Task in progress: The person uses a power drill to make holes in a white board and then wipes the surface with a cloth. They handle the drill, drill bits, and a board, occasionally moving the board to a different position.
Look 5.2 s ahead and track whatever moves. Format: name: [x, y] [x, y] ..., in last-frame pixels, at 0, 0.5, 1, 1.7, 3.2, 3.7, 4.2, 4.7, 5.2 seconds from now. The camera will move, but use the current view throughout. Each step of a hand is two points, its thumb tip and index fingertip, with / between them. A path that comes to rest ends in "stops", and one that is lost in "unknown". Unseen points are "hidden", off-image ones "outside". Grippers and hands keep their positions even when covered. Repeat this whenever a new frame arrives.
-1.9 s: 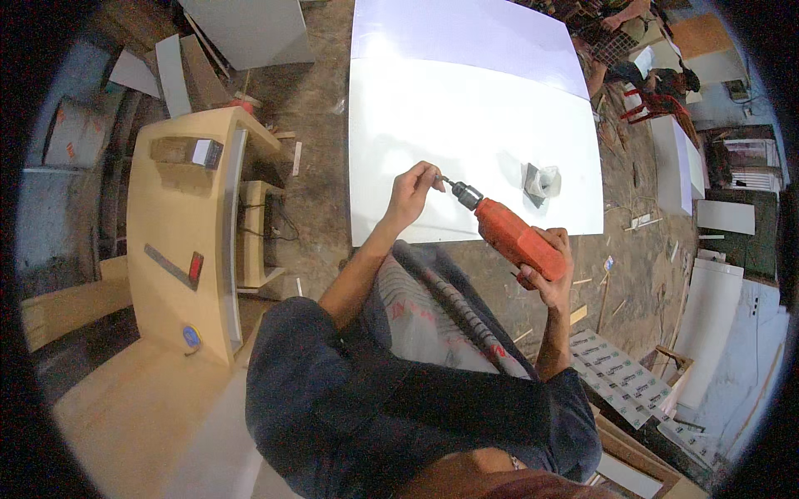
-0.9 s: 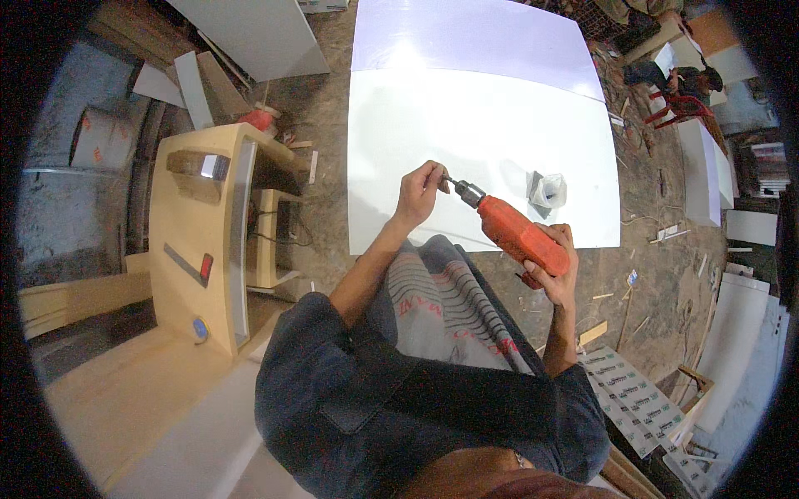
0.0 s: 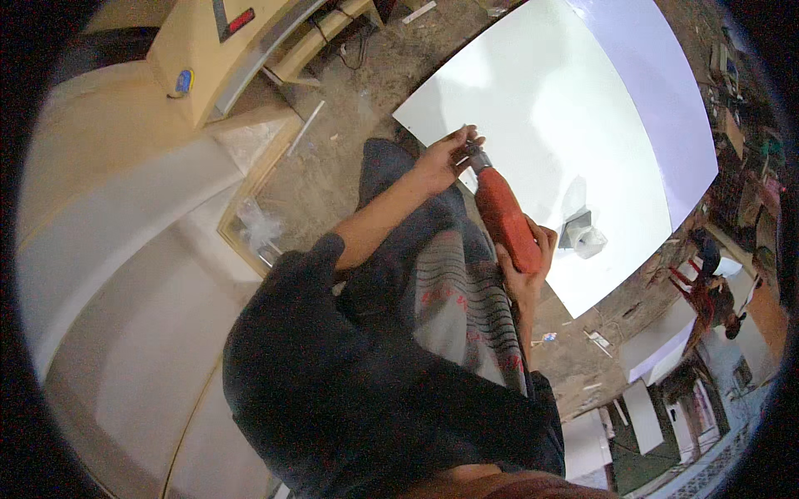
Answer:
orange power drill: [504, 217] [453, 147] [456, 151] [454, 150] [454, 154] [444, 145] [438, 135] stops
small dark screw: [462, 126] [431, 117] [429, 125] [429, 124] [428, 124] [421, 118] stops
left hand: [461, 130]/[473, 134] [430, 119]/[440, 118] [428, 129]/[438, 126] [429, 128]/[437, 125] [428, 130]/[443, 128] [425, 124]/[440, 124] [437, 119]/[445, 129] [433, 112]/[439, 122] [433, 111]/[439, 119]
right hand: [499, 248]/[526, 222] [452, 168]/[471, 143] [455, 170]/[473, 146] [456, 169]/[471, 143] [445, 167]/[466, 141] [431, 153]/[454, 131] [414, 135]/[449, 116] [419, 134]/[457, 120] [419, 134]/[455, 121]

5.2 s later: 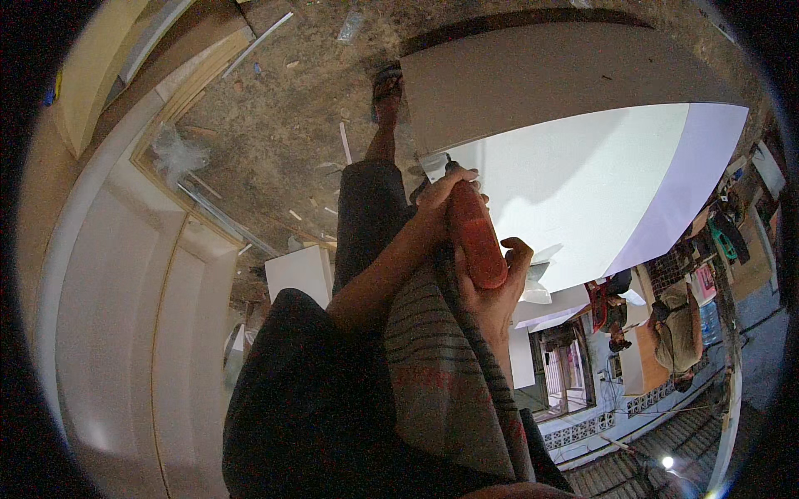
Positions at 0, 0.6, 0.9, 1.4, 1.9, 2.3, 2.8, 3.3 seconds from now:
orange power drill: [474, 231] [472, 223] [478, 224] [477, 222] [479, 222] [501, 307] [434, 325] [397, 319]
left hand: [474, 171]/[475, 184] [472, 167]/[473, 179] [470, 169]/[476, 174] [469, 170]/[473, 177] [469, 163]/[478, 174] [494, 238]/[491, 223] [521, 295]/[524, 294] [516, 242]/[517, 238]
right hand: [460, 255]/[506, 244] [459, 252]/[504, 234] [463, 248]/[511, 230] [463, 247]/[515, 226] [469, 255]/[502, 224] [487, 326]/[510, 316] [428, 332]/[429, 328] [392, 323]/[393, 320]

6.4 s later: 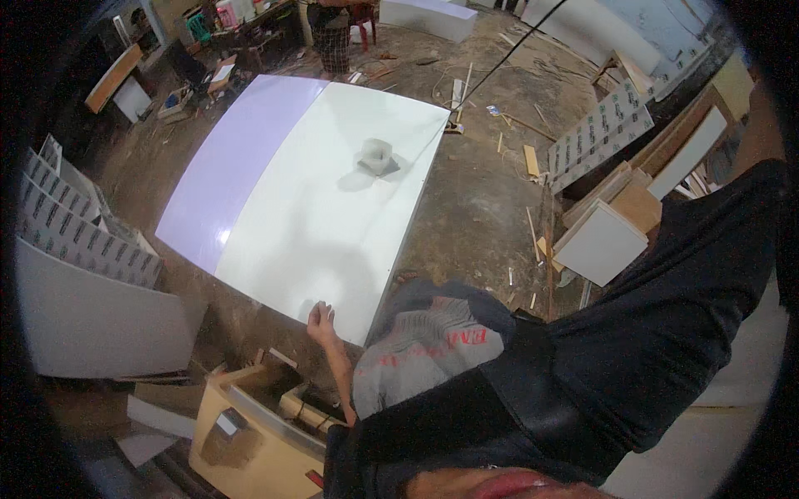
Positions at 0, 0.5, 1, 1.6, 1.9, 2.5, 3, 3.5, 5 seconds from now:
orange power drill: hidden hidden hidden [445, 226] [433, 224] [399, 248] [356, 313] [335, 315] [323, 320]
small dark screw: hidden hidden hidden [328, 211] [331, 210] [318, 259] [343, 324] [326, 321] [319, 323]
left hand: [321, 306]/[320, 304] [338, 302]/[336, 298] [330, 275]/[329, 272] [322, 217]/[323, 211] [322, 215]/[321, 208] [306, 267]/[309, 259] [342, 325]/[350, 318] [328, 323]/[334, 315] [325, 324]/[336, 314]

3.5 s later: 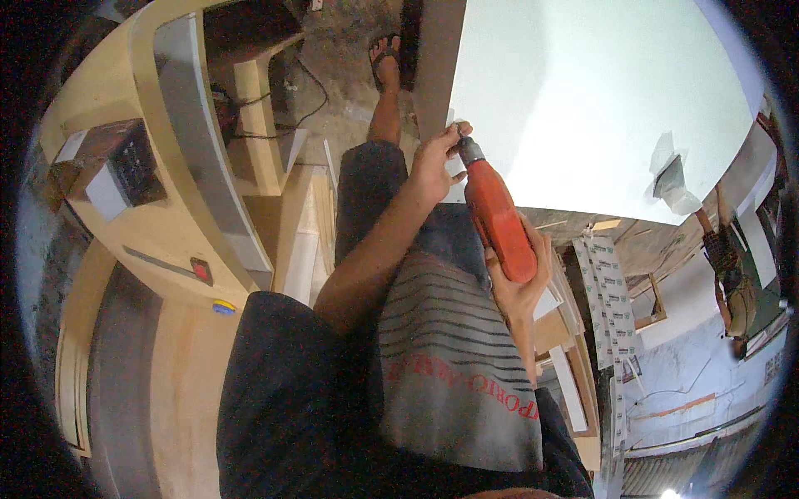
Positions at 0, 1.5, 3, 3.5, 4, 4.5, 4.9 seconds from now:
orange power drill: [497, 216] [487, 209] [482, 198] [471, 188] [473, 194] [476, 192] [469, 192]
left hand: [453, 126]/[469, 129] [454, 134]/[473, 138] [468, 140]/[489, 154] [466, 126]/[474, 139] [475, 130]/[472, 145] [478, 127]/[474, 144] [472, 129]/[468, 147]
right hand: [493, 251]/[522, 221] [477, 244]/[514, 210] [471, 219]/[519, 199] [458, 215]/[503, 173] [457, 227]/[500, 184] [462, 220]/[505, 184] [459, 220]/[499, 186]

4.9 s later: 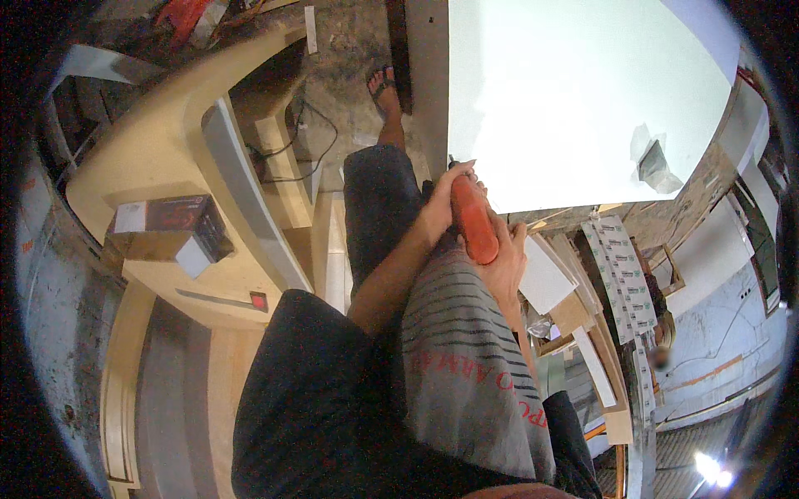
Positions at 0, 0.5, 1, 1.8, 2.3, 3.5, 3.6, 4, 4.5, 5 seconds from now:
orange power drill: [473, 217] [478, 217] [476, 220] [534, 326] [529, 257] [548, 252] [549, 253] [560, 300] [567, 362] [556, 376]
small dark screw: hidden hidden hidden hidden hidden hidden hidden [650, 215] [620, 308] [599, 354]
left hand: [472, 163]/[470, 178] [475, 161]/[471, 176] [469, 159]/[468, 169] [523, 270]/[502, 263] [636, 206]/[638, 198] [642, 150]/[642, 144] [643, 150]/[644, 144] [657, 210]/[653, 208] [629, 307]/[630, 302] [607, 357]/[607, 351]
right hand: [467, 242]/[495, 213] [470, 242]/[497, 213] [467, 244]/[495, 215] [517, 337]/[542, 315] [524, 269]/[528, 261] [545, 264]/[542, 257] [545, 266]/[543, 260] [549, 315]/[556, 304] [546, 383]/[573, 359] [540, 392]/[568, 370]

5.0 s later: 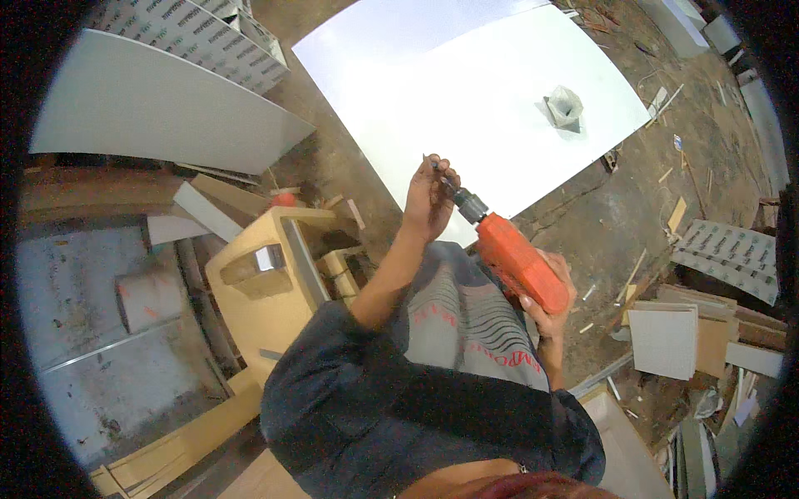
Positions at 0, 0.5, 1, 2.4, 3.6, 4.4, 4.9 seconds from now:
orange power drill: [517, 259] [526, 259] [529, 256] [390, 163] [383, 161] stops
small dark screw: [437, 171] [456, 170] [458, 175] [386, 164] [359, 153] [379, 162] [375, 158]
left hand: [426, 160]/[437, 163] [446, 166]/[454, 170] [453, 163]/[459, 166] [389, 166]/[392, 163] [386, 172]/[378, 167] [380, 167]/[394, 161] [377, 151]/[392, 152]
right hand: [526, 297]/[543, 253] [533, 299]/[550, 258] [537, 290]/[553, 248] [388, 172]/[400, 151] [379, 170]/[391, 149] [373, 166]/[385, 147] [363, 164]/[379, 146]

